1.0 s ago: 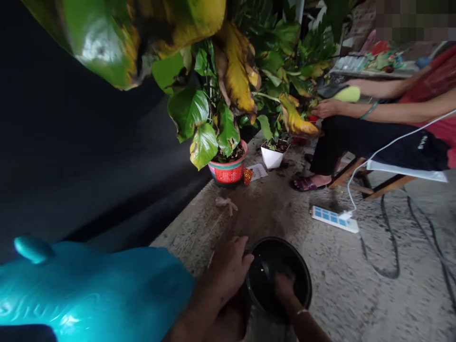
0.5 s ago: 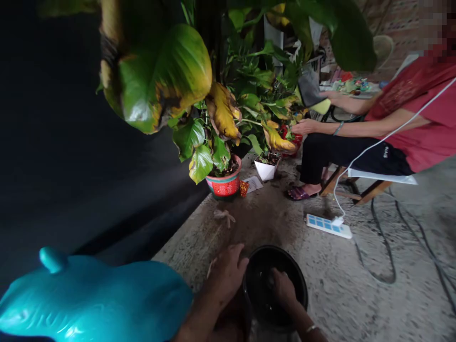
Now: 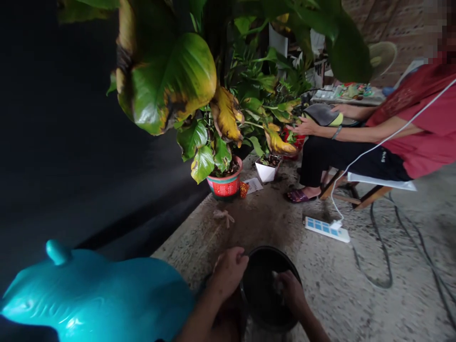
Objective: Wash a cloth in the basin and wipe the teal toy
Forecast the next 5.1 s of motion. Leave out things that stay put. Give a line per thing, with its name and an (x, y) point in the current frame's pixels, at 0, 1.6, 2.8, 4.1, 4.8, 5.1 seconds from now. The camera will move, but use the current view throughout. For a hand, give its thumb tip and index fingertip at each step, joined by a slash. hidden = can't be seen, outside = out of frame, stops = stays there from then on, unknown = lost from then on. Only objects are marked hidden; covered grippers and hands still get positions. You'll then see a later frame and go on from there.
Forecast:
right hand: (282, 284)/(275, 283) (273, 259)/(269, 252) unknown

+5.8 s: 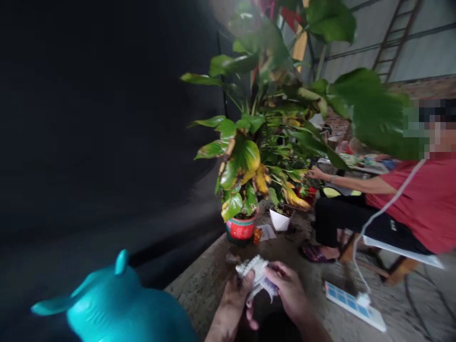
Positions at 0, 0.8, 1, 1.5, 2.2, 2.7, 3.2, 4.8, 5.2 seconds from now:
white and purple striped cloth: (256, 274) outside outside outside outside outside outside outside outside
left hand: (251, 269)/(256, 284) outside outside outside/(123, 339) outside outside outside outside outside
right hand: (267, 267)/(264, 271) outside outside/(126, 337) (107, 324)/(117, 325) outside (141, 330)/(151, 317) (160, 285)/(154, 287) unknown

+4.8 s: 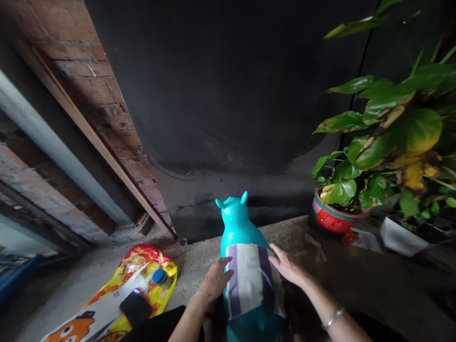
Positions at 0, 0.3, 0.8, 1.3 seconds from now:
white and purple striped cloth: (251, 278) (249, 263) (244, 247) (251, 274)
left hand: (230, 271)/(232, 260) (252, 294)/(243, 269) (245, 261)/(237, 245) (245, 289)/(236, 270)

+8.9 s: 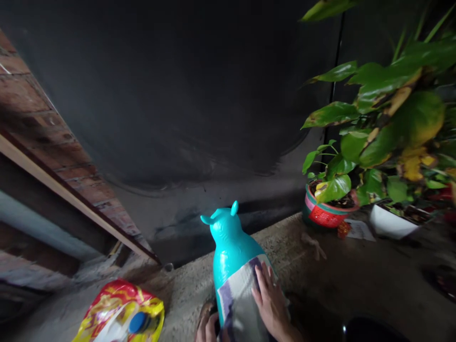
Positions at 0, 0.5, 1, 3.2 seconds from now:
white and purple striped cloth: (244, 297) (242, 276) (250, 298) (240, 277)
right hand: (255, 282)/(257, 264) (248, 269)/(246, 252) (259, 311)/(258, 285) (244, 304)/(236, 280)

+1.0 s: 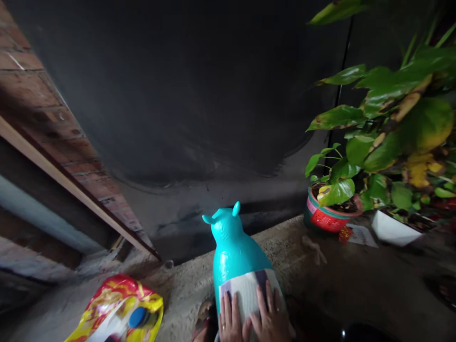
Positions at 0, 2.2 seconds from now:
white and purple striped cloth: (249, 297) (240, 277)
left hand: (229, 307)/(223, 290) (231, 292)/(225, 280)
right hand: (257, 311)/(257, 285) (243, 303)/(236, 279)

